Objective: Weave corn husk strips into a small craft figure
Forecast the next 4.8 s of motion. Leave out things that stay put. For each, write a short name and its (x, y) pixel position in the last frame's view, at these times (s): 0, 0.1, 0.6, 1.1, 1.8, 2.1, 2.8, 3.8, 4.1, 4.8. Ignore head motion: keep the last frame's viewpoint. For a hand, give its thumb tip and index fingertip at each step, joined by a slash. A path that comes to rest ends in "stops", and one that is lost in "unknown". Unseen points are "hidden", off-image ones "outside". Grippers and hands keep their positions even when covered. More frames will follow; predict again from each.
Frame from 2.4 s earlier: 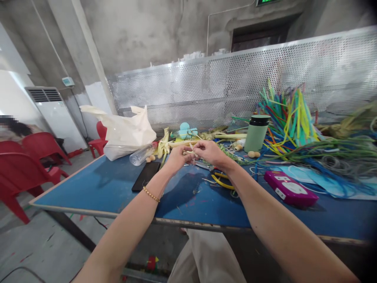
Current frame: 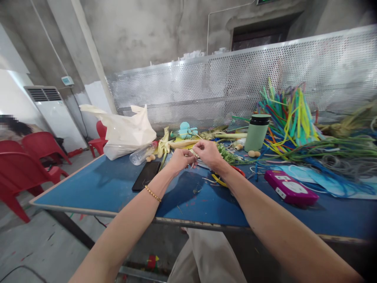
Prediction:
left hand: (200, 159)/(196, 163) (201, 158)/(196, 163) (198, 155)/(196, 158) (196, 153)/(194, 157) (193, 155)/(192, 155) (192, 151)/(192, 152) (192, 149)/(190, 153) (194, 152)/(194, 156) (196, 151)/(194, 156) (195, 156)/(192, 157)

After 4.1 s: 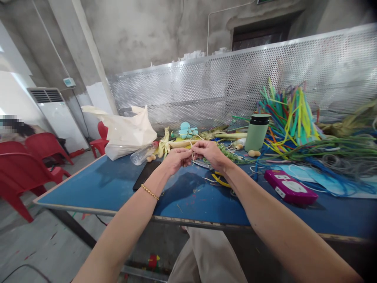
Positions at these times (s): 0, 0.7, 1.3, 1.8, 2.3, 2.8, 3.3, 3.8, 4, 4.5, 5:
left hand: (195, 151)/(194, 156) (195, 156)/(192, 156) (191, 149)/(189, 152) (193, 152)/(191, 153) (193, 151)/(188, 153) (192, 151)/(189, 153) (192, 153)/(190, 152) (186, 153)/(187, 155) (189, 151)/(188, 152) (195, 153)/(193, 154) (193, 151)/(190, 154)
right hand: (190, 148)/(193, 152) (191, 149)/(193, 152) (189, 149)/(193, 156) (190, 152)/(191, 156) (191, 151)/(192, 156) (191, 151)/(192, 156) (189, 152)/(191, 153) (189, 156)/(191, 156) (189, 154)/(192, 155) (190, 147)/(193, 152) (190, 149)/(193, 153)

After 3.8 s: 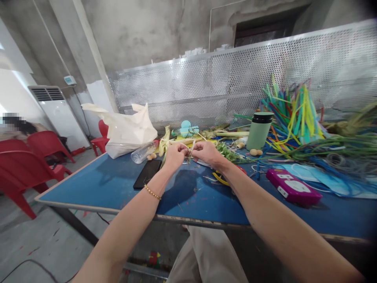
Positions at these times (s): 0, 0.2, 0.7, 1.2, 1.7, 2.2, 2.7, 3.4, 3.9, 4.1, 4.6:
left hand: (187, 151)/(189, 153) (190, 150)/(189, 151) (196, 151)/(194, 153) (194, 150)/(191, 153) (194, 149)/(190, 152) (198, 154)/(195, 156) (198, 152)/(193, 155) (198, 153)/(192, 158) (196, 150)/(195, 155) (198, 154)/(195, 154) (195, 152)/(190, 153)
right hand: (191, 154)/(193, 155) (191, 152)/(193, 154) (191, 146)/(195, 150) (192, 147)/(194, 151) (193, 147)/(196, 151) (194, 149)/(195, 152) (192, 149)/(193, 150) (193, 148)/(194, 150) (193, 147)/(195, 149) (193, 145)/(195, 148) (191, 152)/(192, 155)

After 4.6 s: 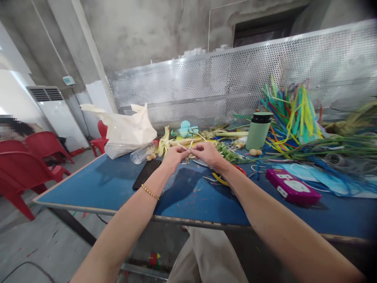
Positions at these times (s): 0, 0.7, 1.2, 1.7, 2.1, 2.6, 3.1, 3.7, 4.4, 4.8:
left hand: (194, 152)/(190, 154) (192, 150)/(188, 151) (192, 153)/(189, 150) (190, 153)/(187, 147) (189, 140)/(190, 146) (191, 149)/(190, 150) (195, 150)/(192, 154) (193, 149)/(190, 151) (193, 152)/(192, 147) (191, 153)/(190, 146)
right hand: (191, 152)/(191, 155) (192, 152)/(192, 154) (186, 153)/(188, 154) (190, 154)/(188, 155) (191, 147)/(193, 147) (191, 149)/(191, 150) (192, 147)/(196, 151) (192, 145)/(195, 149) (191, 145)/(196, 149) (188, 153)/(191, 153)

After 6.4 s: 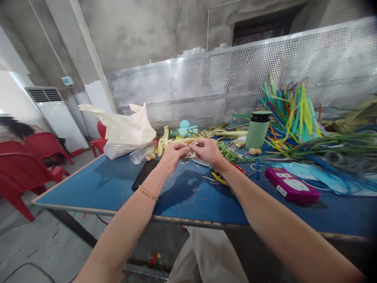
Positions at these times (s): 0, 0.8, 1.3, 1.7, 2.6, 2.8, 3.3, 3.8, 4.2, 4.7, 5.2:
left hand: (192, 149)/(189, 150) (191, 147)/(186, 151) (191, 150)/(189, 150) (193, 152)/(192, 152) (195, 156)/(192, 158) (194, 150)/(193, 154) (192, 148)/(188, 150) stops
right hand: (188, 147)/(190, 149) (189, 147)/(193, 151) (192, 146)/(191, 147) (191, 147)/(192, 150) (191, 150)/(192, 151) (189, 147)/(193, 149) (195, 141)/(196, 146) (188, 148)/(190, 153) stops

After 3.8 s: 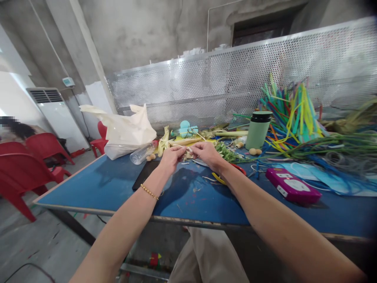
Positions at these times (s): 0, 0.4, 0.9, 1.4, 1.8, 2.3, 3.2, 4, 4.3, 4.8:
pale woven corn husk strips: (189, 152) (188, 152) (189, 152) (188, 151) (185, 149) (189, 150) (192, 150) (189, 150) (192, 149) (199, 149)
left hand: (190, 148)/(186, 151) (191, 151)/(186, 151) (190, 150)/(187, 150) (191, 150)/(188, 149) (187, 148)/(184, 149) (192, 151)/(190, 149) (194, 150)/(191, 153) (191, 148)/(188, 150) (194, 151)/(193, 151) (196, 158)/(192, 162)
right hand: (188, 149)/(190, 153) (189, 151)/(190, 155) (191, 151)/(190, 153) (189, 149)/(190, 151) (193, 144)/(194, 148) (192, 150)/(192, 154) (195, 148)/(193, 148) (188, 146)/(190, 150) (193, 143)/(196, 147) (198, 139)/(203, 142)

